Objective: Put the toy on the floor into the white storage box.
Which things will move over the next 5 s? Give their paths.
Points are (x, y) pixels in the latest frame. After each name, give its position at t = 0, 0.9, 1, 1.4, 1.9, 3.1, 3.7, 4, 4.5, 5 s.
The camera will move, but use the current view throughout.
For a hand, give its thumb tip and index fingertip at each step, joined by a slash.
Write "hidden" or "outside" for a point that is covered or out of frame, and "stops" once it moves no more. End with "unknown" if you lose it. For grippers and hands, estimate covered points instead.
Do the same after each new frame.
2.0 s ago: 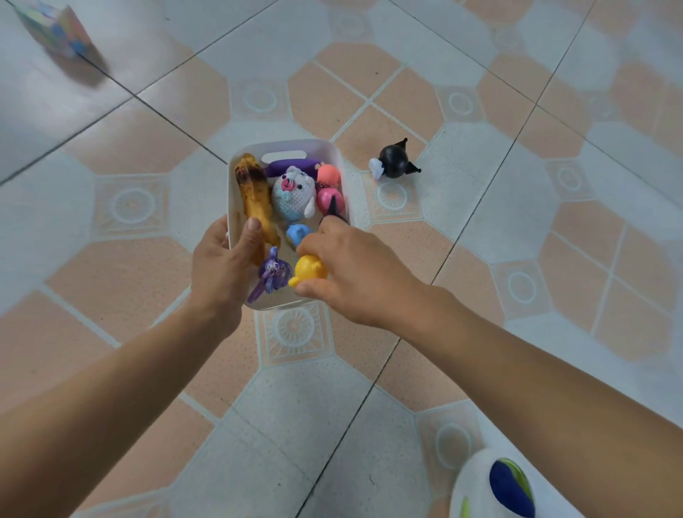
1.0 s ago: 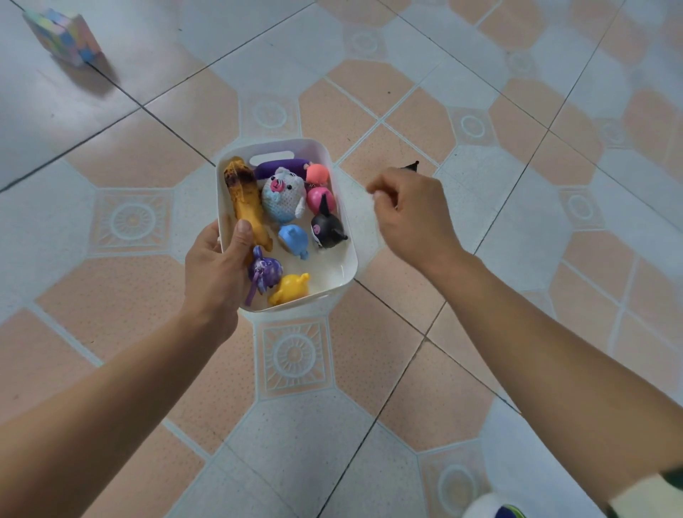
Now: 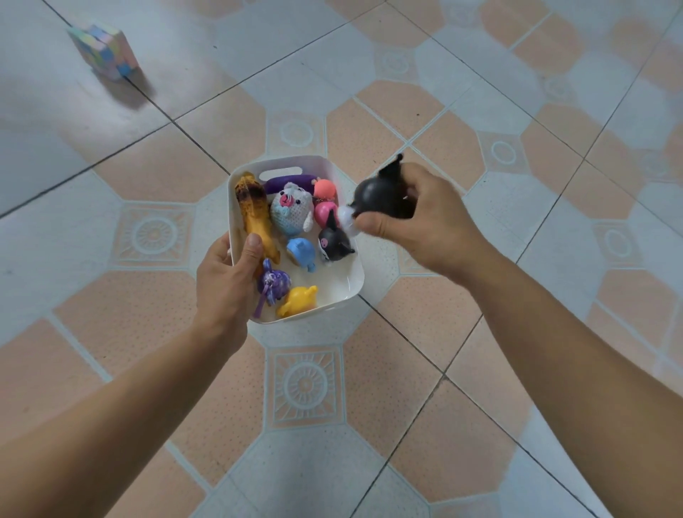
white storage box: (295, 238) (127, 202) (98, 191) outside outside outside outside outside outside outside
small yellow toy: (298, 300) (170, 268) (140, 259) (5, 217) (9, 161) outside outside outside outside outside
black figure toy with white body: (378, 197) (39, 216) outside outside outside outside outside outside outside outside
pastel puzzle cube: (105, 51) (105, 51) (105, 51) (105, 51) (105, 51) outside outside outside outside outside
left hand: (252, 232)/(254, 232) (65, 206)/(82, 211) (20, 195)/(42, 199) outside outside outside outside outside outside outside
right hand: (351, 221)/(373, 185) (137, 208)/(154, 192) (87, 169)/(112, 157) outside outside outside outside outside outside outside

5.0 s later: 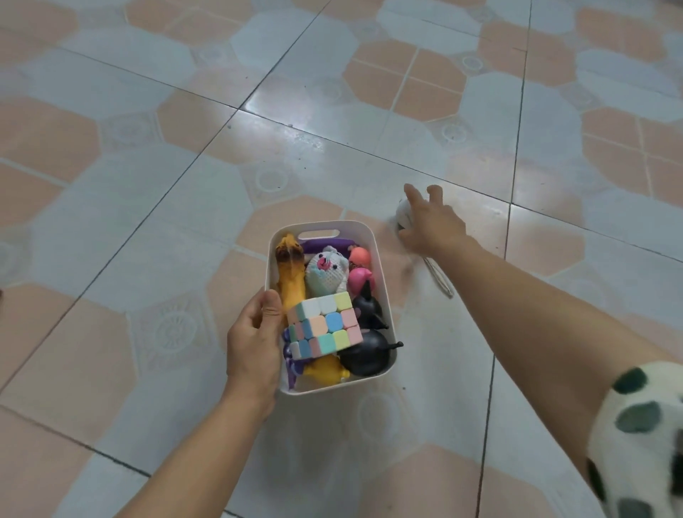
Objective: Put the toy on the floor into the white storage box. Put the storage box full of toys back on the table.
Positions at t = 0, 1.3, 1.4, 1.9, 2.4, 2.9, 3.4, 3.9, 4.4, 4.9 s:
white storage box: (331, 307) (308, 327) (303, 328) (273, 333) (262, 320) (213, 282) hidden hidden hidden hidden
small yellow toy: (326, 370) (297, 440) (289, 448) (235, 466) (233, 442) (122, 440) hidden hidden hidden hidden
black figure toy with white body: (366, 352) (353, 387) (348, 391) (310, 399) (300, 380) (264, 346) hidden hidden hidden hidden
pastel puzzle cube: (323, 327) (294, 361) (285, 367) (245, 378) (235, 366) (157, 332) hidden hidden hidden hidden
white round toy with strap: (406, 215) (309, 274) (301, 294) (271, 304) (262, 293) (191, 228) hidden hidden hidden hidden
left hand: (272, 289)/(283, 290) (213, 333)/(248, 323) (204, 340)/(243, 326) (150, 353)/(199, 333) (142, 339)/(182, 325) (11, 294)/(88, 285) unknown
right hand: (406, 229)/(408, 191) (301, 313)/(289, 242) (316, 332)/(282, 276) (285, 351)/(274, 286) (291, 311)/(299, 266) (234, 227)/(221, 223) unknown

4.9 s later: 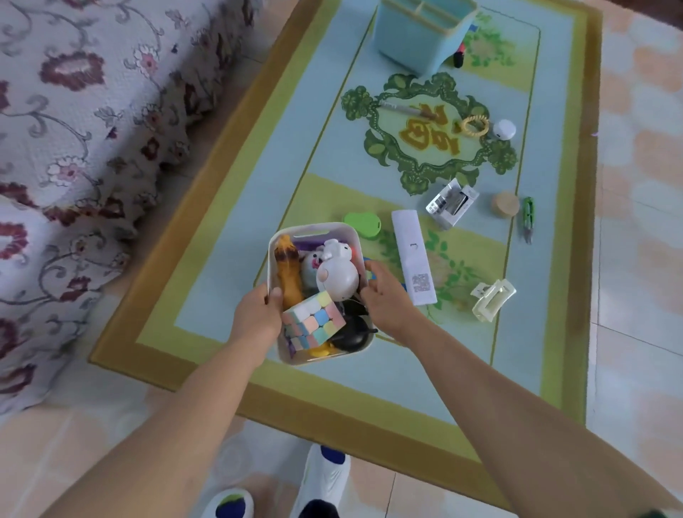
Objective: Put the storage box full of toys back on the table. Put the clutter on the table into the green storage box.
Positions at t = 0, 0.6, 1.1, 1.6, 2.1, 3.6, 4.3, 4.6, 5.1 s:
white storage box: (321, 294) (316, 287) (310, 277) stops
small yellow toy: (321, 350) (318, 340) (348, 375) (401, 436) hidden hidden hidden hidden hidden
green divided storage box: (424, 32) (424, 32) (424, 32) (424, 32) (424, 32) (424, 32) (424, 32) (425, 26) (462, 42)
left hand: (272, 286)/(284, 296) (275, 272)/(287, 280) (322, 334)/(331, 305) (598, 468)/(605, 439) outside (535, 19)/(544, 37) (435, 26)/(413, 43) (446, 51)/(439, 55) (490, 45)/(464, 38)
right hand: (368, 291)/(354, 269) (363, 275)/(356, 254) (413, 335)/(400, 306) (652, 485)/(626, 471) outside (543, 32)/(536, 35) (477, 23)/(465, 9) (479, 7)/(474, 7) (529, 22)/(511, 31)

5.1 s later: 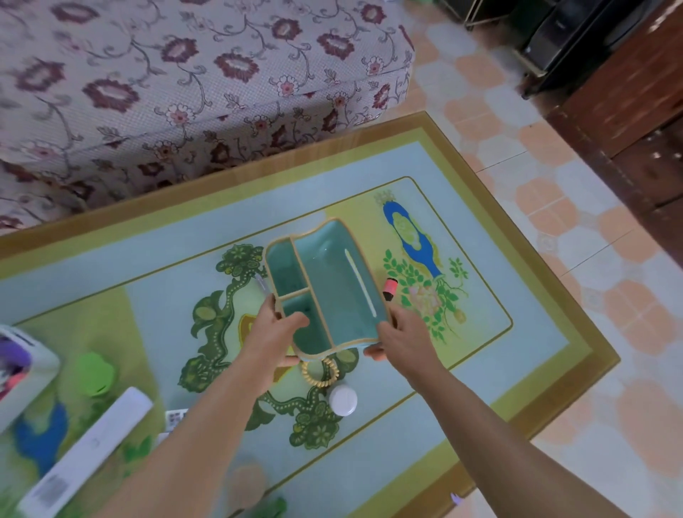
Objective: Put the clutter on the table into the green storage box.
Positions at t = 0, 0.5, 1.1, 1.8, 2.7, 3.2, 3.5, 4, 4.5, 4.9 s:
green divided storage box: (324, 290) (308, 295) (300, 299) (294, 310) (203, 332) (206, 329) (212, 328) (199, 351) (136, 424) outside
pink nail polish bottle with black cap: (390, 288) (390, 288) (364, 268) (272, 277) (177, 318) (180, 317) (181, 314) (138, 360) (78, 423) outside
slim grey pen: (261, 284) (261, 284) (261, 284) (261, 284) (261, 284) (266, 277) (204, 227) (113, 328) (31, 447) outside
left hand: (305, 323)/(296, 293) (285, 343)/(279, 309) (280, 343)/(275, 303) (266, 353)/(258, 299) (174, 391)/(168, 349) (174, 388)/(166, 342) (178, 383)/(168, 334) (158, 393)/(158, 350) (89, 514)/(68, 444) outside
right hand: (387, 329)/(369, 321) (399, 285)/(389, 277) (364, 273)/(360, 269) (280, 283)/(264, 277) (267, 264)/(261, 266) (273, 287)/(277, 284) (200, 229)/(206, 223) (111, 330)/(116, 325) (2, 409)/(13, 394) outside

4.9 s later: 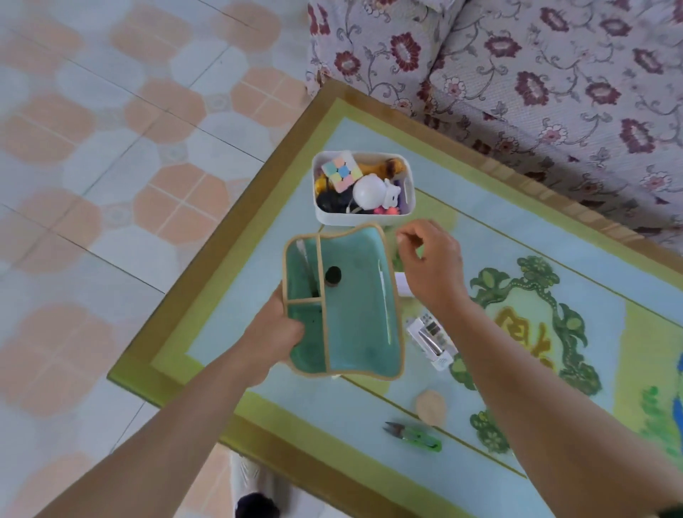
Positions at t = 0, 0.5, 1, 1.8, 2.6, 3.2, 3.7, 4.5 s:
green divided storage box: (341, 302) (245, 307) (271, 320) (300, 324) (295, 306) (317, 308) (356, 297) (358, 290)
pink nail polish bottle with black cap: (333, 276) (241, 281) (267, 294) (296, 298) (286, 283) (306, 286) (347, 277) (348, 277)
slim grey pen: (305, 263) (213, 265) (239, 278) (267, 286) (260, 272) (283, 274) (326, 264) (326, 264)
cream hair claw clip: (325, 346) (329, 349) (368, 292) (317, 304) (302, 298) (321, 301) (355, 297) (361, 285)
white remote control: (403, 284) (403, 284) (403, 284) (403, 284) (378, 282) (391, 249) (401, 255) (328, 329)
left hand: (305, 330)/(321, 291) (196, 337)/(213, 294) (226, 347)/(246, 301) (275, 345)/(282, 304) (264, 330)/(271, 292) (286, 329)/(292, 293) (323, 324)/(333, 287) (321, 295)/(338, 292)
right hand: (405, 236)/(397, 240) (315, 342)/(341, 321) (355, 304)/(372, 292) (307, 321)/(315, 319) (378, 297)/(367, 259) (392, 266)/(400, 247) (396, 273)/(411, 235) (334, 345)/(324, 311)

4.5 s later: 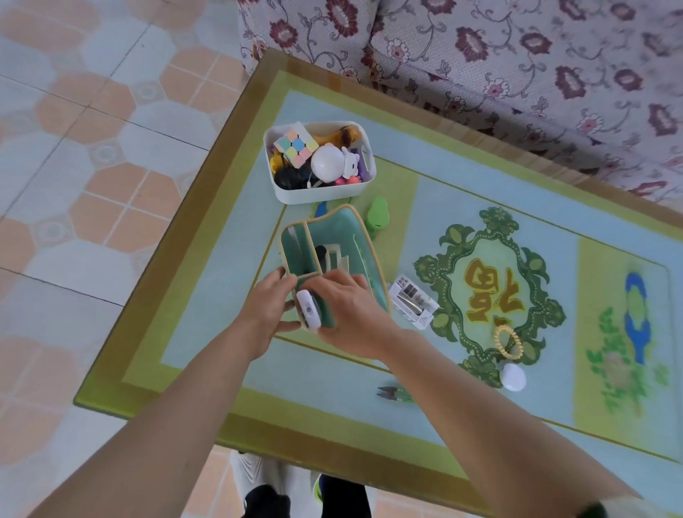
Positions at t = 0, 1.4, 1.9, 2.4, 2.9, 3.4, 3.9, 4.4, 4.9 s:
green divided storage box: (333, 265) (335, 268) (331, 272) (333, 274) (332, 272) (331, 271) (316, 269) (326, 254) (342, 257)
pink nail polish bottle with black cap: (320, 253) (322, 250) hidden hidden hidden (318, 255) (306, 252) (312, 239) (326, 242)
slim grey pen: (296, 242) (297, 240) (295, 239) (292, 238) (289, 237) (287, 239) (267, 239) (274, 231) (290, 233)
cream hair claw clip: (335, 260) (337, 264) (332, 283) (333, 279) (335, 274) (336, 269) (327, 262) (332, 246) (348, 249)
white remote control: (308, 309) (307, 306) (312, 304) (309, 304) (308, 304) (306, 312) (283, 311) (301, 301) (314, 303)
small clear package with barcode: (412, 301) (413, 224) (304, 244) (289, 260) (309, 264) (303, 266) (284, 265) (294, 254) (308, 257)
left hand: (296, 275)/(312, 270) (299, 275)/(313, 268) (284, 281)/(277, 271) (297, 278)/(303, 267) (305, 277)/(307, 271) (308, 288)/(310, 278) (276, 292)/(285, 291) (289, 277)/(298, 271) (307, 276)/(313, 273)
right hand: (317, 323)/(301, 291) (392, 243)/(413, 204) (298, 263)/(293, 225) (289, 270)/(275, 231) (307, 262)/(301, 253) (335, 236)/(329, 228) (394, 222)/(398, 209) (379, 225)/(379, 207) (393, 230)/(387, 218)

